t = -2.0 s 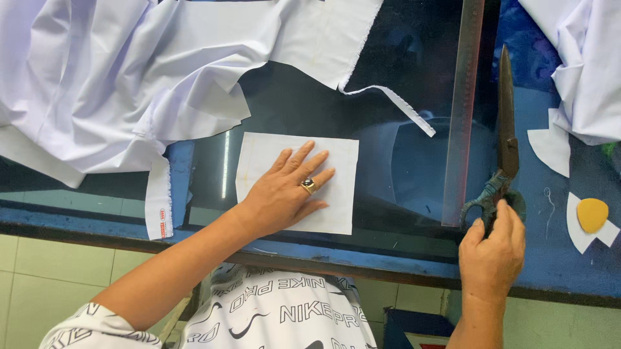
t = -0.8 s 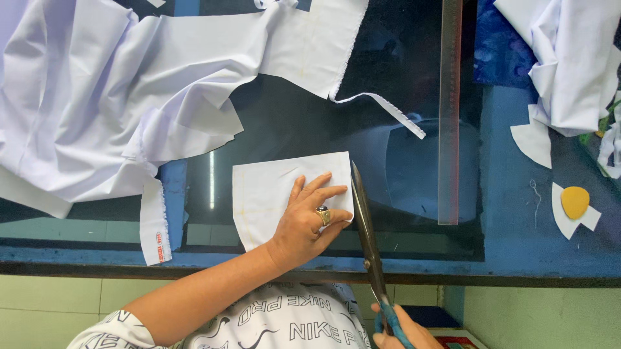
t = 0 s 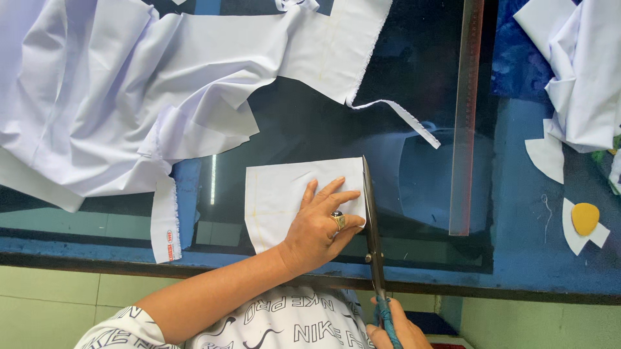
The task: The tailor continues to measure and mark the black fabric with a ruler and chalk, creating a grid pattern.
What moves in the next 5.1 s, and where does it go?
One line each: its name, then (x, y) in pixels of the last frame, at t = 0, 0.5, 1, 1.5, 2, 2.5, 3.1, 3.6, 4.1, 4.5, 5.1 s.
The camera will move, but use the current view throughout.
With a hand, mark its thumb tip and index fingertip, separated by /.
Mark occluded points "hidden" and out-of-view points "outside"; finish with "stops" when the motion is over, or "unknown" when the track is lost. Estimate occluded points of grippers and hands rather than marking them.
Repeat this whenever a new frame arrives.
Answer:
large tailor's scissors: (375, 257) (376, 255) (378, 252) (426, 241) (508, 204) (516, 179) stops
right hand: (368, 329)/(375, 304) (371, 325)/(376, 307) (373, 320)/(379, 307) (411, 305)/(412, 285) (481, 251)/(492, 252) (483, 231)/(518, 211) (489, 235)/(521, 210) (434, 215)/(447, 195) (420, 207)/(430, 194) stops

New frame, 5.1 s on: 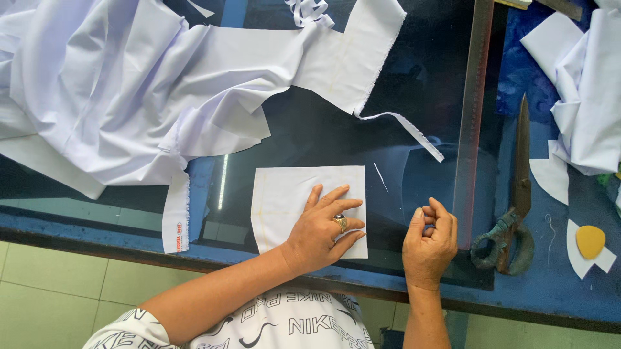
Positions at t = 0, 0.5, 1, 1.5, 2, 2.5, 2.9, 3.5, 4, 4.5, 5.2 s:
left hand: (361, 237)/(362, 232) (359, 236)/(363, 230) (333, 209)/(333, 196) (332, 209)/(332, 199) (332, 209)/(332, 199) (330, 208)/(332, 197) (271, 177)/(270, 162) (271, 179)/(271, 179) (276, 179)/(276, 160) stops

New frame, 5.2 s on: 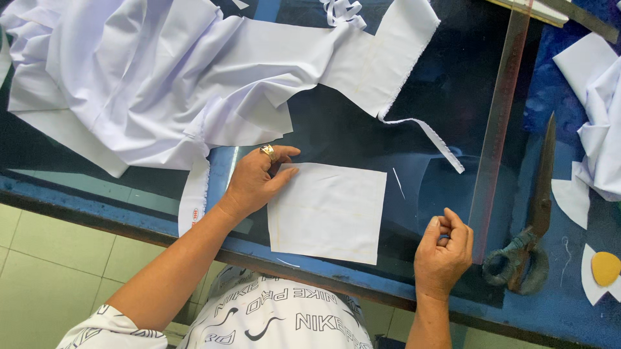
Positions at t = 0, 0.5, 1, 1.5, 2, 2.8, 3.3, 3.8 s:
left hand: (294, 175)/(298, 157) (284, 155)/(288, 149) (292, 163)/(291, 149) (294, 163)/(292, 149) (293, 165)/(293, 150) (281, 172)/(293, 147) (282, 159)/(287, 143) (224, 143)/(225, 128)

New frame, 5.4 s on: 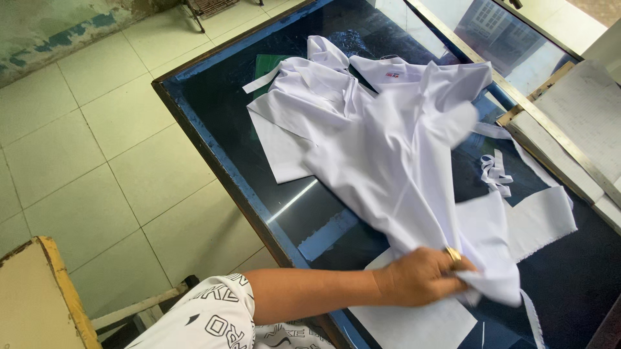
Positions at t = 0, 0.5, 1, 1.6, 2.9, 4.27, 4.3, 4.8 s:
white fabric pocket piece: (417, 320) (417, 320) (417, 320) (417, 320) (417, 320) outside (594, 346) (434, 337)
large white fabric remnant with strips: (417, 174) (445, 201) (459, 216) (523, 237) (613, 256) stops
white fabric shirt panel: (296, 116) (296, 116) (296, 116) (328, 108) (336, 120) (431, 236) (430, 234) (420, 208)
left hand: (464, 289)/(478, 279) (401, 309)/(438, 264) (436, 237)/(444, 229) (397, 183)/(406, 172) (376, 165)/(380, 159) (345, 170)/(344, 160) (346, 170)/(343, 154) (392, 127)/(385, 128)

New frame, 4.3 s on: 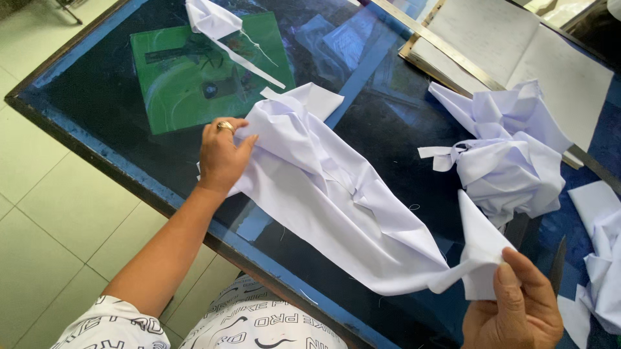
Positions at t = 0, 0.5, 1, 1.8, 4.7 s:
white fabric pocket piece: (482, 247) (376, 277) (601, 336) (466, 273) hidden
white fabric shirt panel: (328, 192) (316, 172) (429, 153) (330, 219) (352, 234)
left hand: (260, 145)/(251, 130) (276, 89)/(271, 91) unknown
right hand: (505, 273)/(514, 262) (409, 263)/(431, 255) (552, 301)/(543, 291) (495, 270)/(469, 268) unknown

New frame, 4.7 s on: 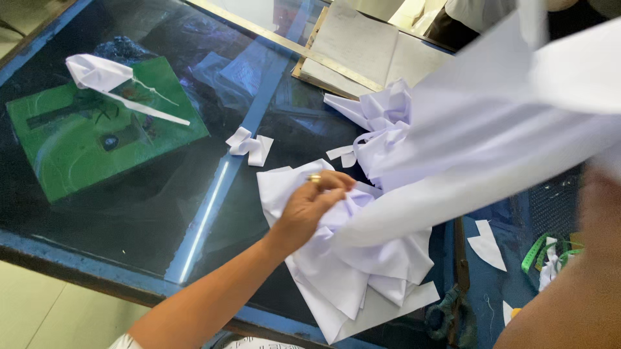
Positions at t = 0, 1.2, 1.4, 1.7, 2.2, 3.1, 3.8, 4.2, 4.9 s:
large white fabric remnant with strips: (386, 131) (359, 142) (359, 164) (373, 166) (363, 170) (277, 190) (298, 175) (317, 150) (317, 150)
long steel ruler: (296, 48) (296, 48) (296, 48) (296, 48) (296, 48) (335, 61) (293, 103) (286, 112) (286, 112)
open notebook: (374, 56) (374, 56) (374, 56) (374, 56) (374, 56) (374, 56) (374, 56) (395, 58) (395, 60)
small curled white fabric strip: (249, 146) (256, 140) (190, 92) (165, 79) hidden hidden hidden hidden hidden
small white fabric scrap with tail: (99, 74) (99, 74) (99, 74) (163, 67) hidden hidden hidden hidden hidden
left hand: (346, 197)/(350, 197) (263, 158)/(253, 131) (197, 98)/(186, 87) (178, 77)/(173, 71) (344, 204)/(347, 183) (261, 224)/(242, 216) (285, 207)/(268, 187) (309, 56)/(294, 66) (277, 149)/(276, 138)

